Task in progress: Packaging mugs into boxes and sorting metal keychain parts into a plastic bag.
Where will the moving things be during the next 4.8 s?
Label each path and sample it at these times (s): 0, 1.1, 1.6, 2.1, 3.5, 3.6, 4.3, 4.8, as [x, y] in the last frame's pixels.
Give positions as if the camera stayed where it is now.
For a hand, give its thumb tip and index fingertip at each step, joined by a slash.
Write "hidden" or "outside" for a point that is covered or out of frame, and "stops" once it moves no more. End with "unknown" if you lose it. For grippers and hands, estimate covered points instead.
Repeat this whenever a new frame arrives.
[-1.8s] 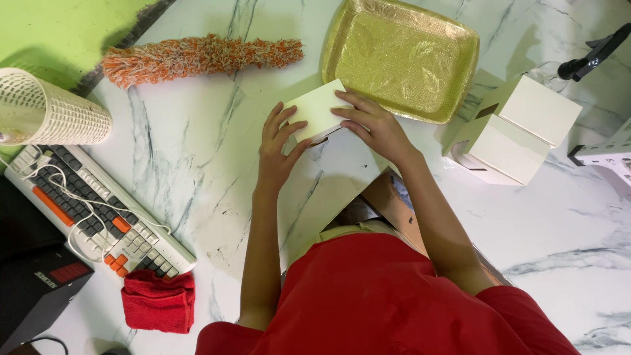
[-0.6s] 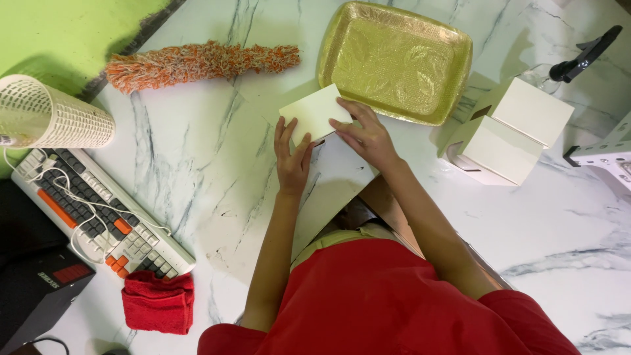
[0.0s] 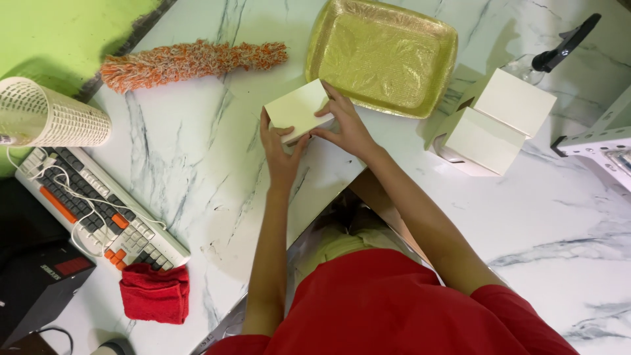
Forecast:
white cardboard mug box: [299, 111] [511, 96] outside outside outside stops
white cardboard mug box: [511, 103] [511, 103] [511, 103] [511, 103] [511, 103] [511, 103] [519, 118] [566, 103]
clear spray bottle with black trigger: [534, 66] [534, 66] [534, 66] [534, 66] [513, 47] [502, 33] [520, 20] [520, 20]
left hand: [305, 136]/[287, 131] [509, 137]/[509, 105] outside outside [622, 55]/outside [606, 40]/[618, 7] [547, 103]/[560, 78] [594, 106]/[623, 57]
right hand: [312, 135]/[320, 116] [542, 148]/[598, 94] outside outside [583, 54]/[601, 28] [566, 46]/[591, 11] [603, 135]/outside [611, 123]/outside

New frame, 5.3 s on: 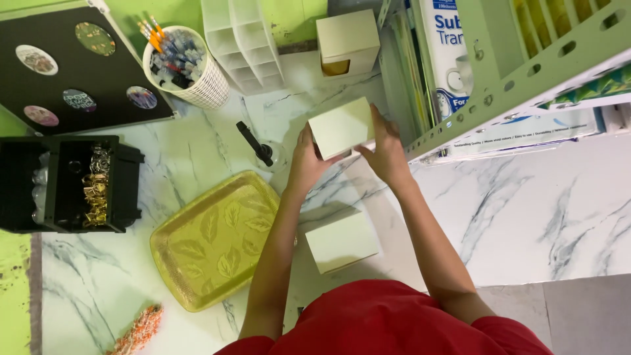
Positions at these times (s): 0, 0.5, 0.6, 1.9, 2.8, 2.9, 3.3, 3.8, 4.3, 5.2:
white cardboard mug box: [341, 128] [343, 89] [343, 88] [340, 69] [340, 70] [338, 78] stops
white cardboard mug box: [341, 242] [341, 242] [341, 242] [341, 242] [341, 242] [341, 242] [333, 238] [328, 237] [333, 179] [338, 123]
left hand: [342, 157]/[316, 120] [352, 110]/[331, 69] [351, 109]/[331, 70] [346, 91]/[326, 45] [340, 100]/[318, 66] [342, 118]/[322, 87] [334, 231]/[328, 204] [338, 294]/[314, 232] [342, 223]/[332, 183] [349, 158]/[315, 116]
right hand: [357, 150]/[374, 103] [364, 108]/[381, 68] [364, 108]/[379, 70] [355, 88]/[371, 52] [354, 103]/[365, 67] [348, 124]/[353, 91] [353, 273]/[329, 221] [349, 281]/[322, 244] [352, 226]/[332, 187] [362, 152]/[348, 124]

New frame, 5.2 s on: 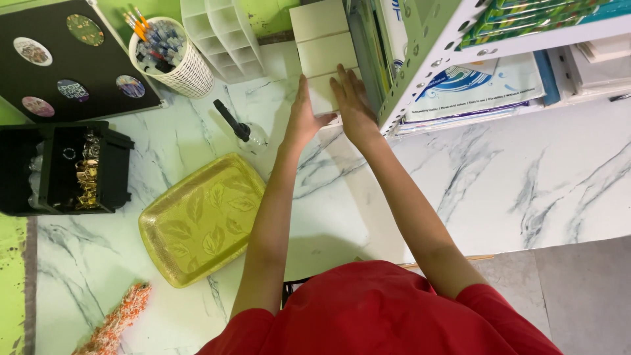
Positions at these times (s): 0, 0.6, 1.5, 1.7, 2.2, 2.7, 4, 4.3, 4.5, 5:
white cardboard mug box: [331, 94] [341, 90] [340, 110] stops
clear spray bottle with black trigger: [248, 135] [248, 135] [259, 131] [279, 115] [276, 135] stops
gold leaf-patterned tray: [206, 220] [206, 220] [206, 220] [206, 220] [212, 218] [218, 218] [188, 284] stops
black two-compartment parts bin: [63, 168] [63, 168] [63, 168] [63, 168] [63, 168] [63, 168] [37, 247] [41, 254] [37, 278] [39, 289]
left hand: [336, 117]/[302, 73] [328, 130]/[301, 91] [243, 152]/[224, 135] [259, 144]/[243, 121] [211, 222]/[203, 209] [186, 302]/[159, 308] outside [99, 351]/[91, 348] [96, 348]/[89, 344] [121, 342]/[92, 347]
right hand: [348, 110]/[333, 79] [336, 123]/[317, 90] [247, 177]/[243, 137] [262, 168]/[263, 131] [241, 225]/[240, 193] [236, 232]/[230, 202] [85, 266]/[75, 263] [107, 267]/[103, 269] [112, 285]/[110, 280] [111, 263]/[95, 236]

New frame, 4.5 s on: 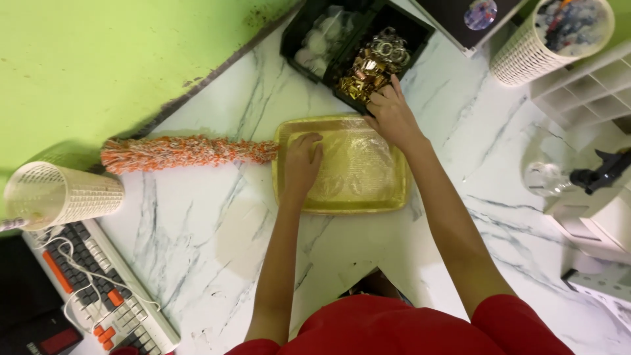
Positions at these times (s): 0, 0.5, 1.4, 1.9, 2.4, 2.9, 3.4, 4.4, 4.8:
gold leaf-patterned tray: [340, 164] [338, 165] [403, 161] [433, 162] [456, 160] [460, 143] [436, 133] [428, 203] [428, 203]
black two-compartment parts bin: [356, 51] [357, 64] [315, 69] [307, 77] [307, 77] [308, 88] [308, 116] [309, 215] [306, 222]
left hand: [321, 147]/[320, 139] [314, 157]/[298, 135] [404, 169]/[383, 142] [405, 187]/[406, 178] [319, 125]/[301, 99] [325, 138]/[308, 121] [326, 168]/[319, 150] [325, 273]/[317, 254] [305, 266]/[296, 242]
right hand: [366, 119]/[371, 113] [407, 110]/[432, 80] [367, 106]/[379, 82] [360, 140]/[370, 113] [381, 143]/[403, 104] [387, 133]/[400, 116] [384, 121]/[381, 105] [379, 255]/[382, 220] [321, 275]/[309, 261]

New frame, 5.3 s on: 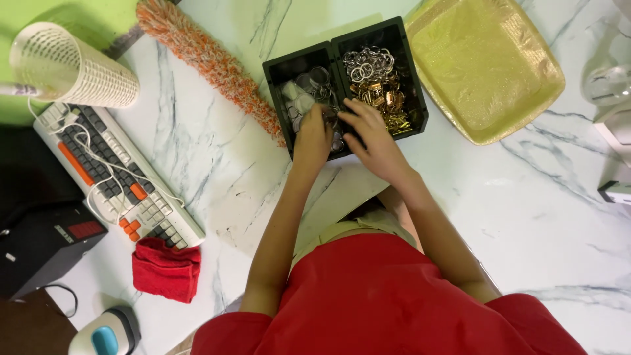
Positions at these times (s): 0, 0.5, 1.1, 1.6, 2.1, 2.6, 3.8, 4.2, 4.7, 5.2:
metal keychain clip with ring: hidden hidden hidden hidden [389, 89] [395, 88] [460, 93] [462, 83] [473, 78] [488, 72]
metal keychain clip with ring: hidden hidden hidden hidden hidden hidden [407, 94] [433, 77] [436, 72] [473, 71]
left hand: [329, 124]/[324, 109] [354, 109]/[356, 98] [368, 106]/[370, 99] [368, 97]/[372, 94] [376, 84]/[375, 82] [379, 76]/[376, 76] [406, 102]/[407, 89] [426, 84]/[431, 69] [432, 73]/[435, 61] [411, 81]/[417, 71]
right hand: [349, 137]/[343, 115] [367, 120]/[366, 91] [391, 105]/[383, 92] [391, 102]/[390, 95] [385, 98]/[390, 89] [383, 103]/[389, 78] [452, 93]/[452, 92] [450, 86]/[452, 81] [454, 76]/[455, 61] [470, 68]/[473, 65]

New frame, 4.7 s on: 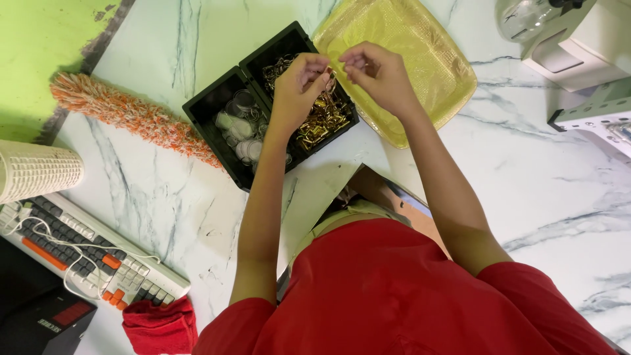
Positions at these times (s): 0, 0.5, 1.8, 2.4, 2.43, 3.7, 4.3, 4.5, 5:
metal keychain clip with ring: [328, 75] [365, 61] [357, 72] stops
gold keychain clip: hidden hidden hidden [325, 111] [324, 111] [362, 87] [361, 82] [361, 82] hidden
gold keychain clip: hidden hidden hidden hidden hidden hidden [335, 119] [330, 116] [345, 98]
left hand: [327, 76]/[326, 63] [314, 87]/[315, 77] [321, 130]/[325, 121] [327, 122]/[327, 116] [327, 121]/[327, 114] [328, 134]/[333, 128] [334, 127]/[334, 123] [331, 121]/[330, 114] [351, 101]/[352, 87]
right hand: [346, 74]/[341, 59] [363, 58]/[365, 54] [359, 80]/[357, 69] [330, 109]/[326, 100] [329, 113]/[325, 103] [361, 115]/[359, 102] [346, 124]/[343, 115] [344, 127]/[337, 112] [348, 115]/[344, 94]

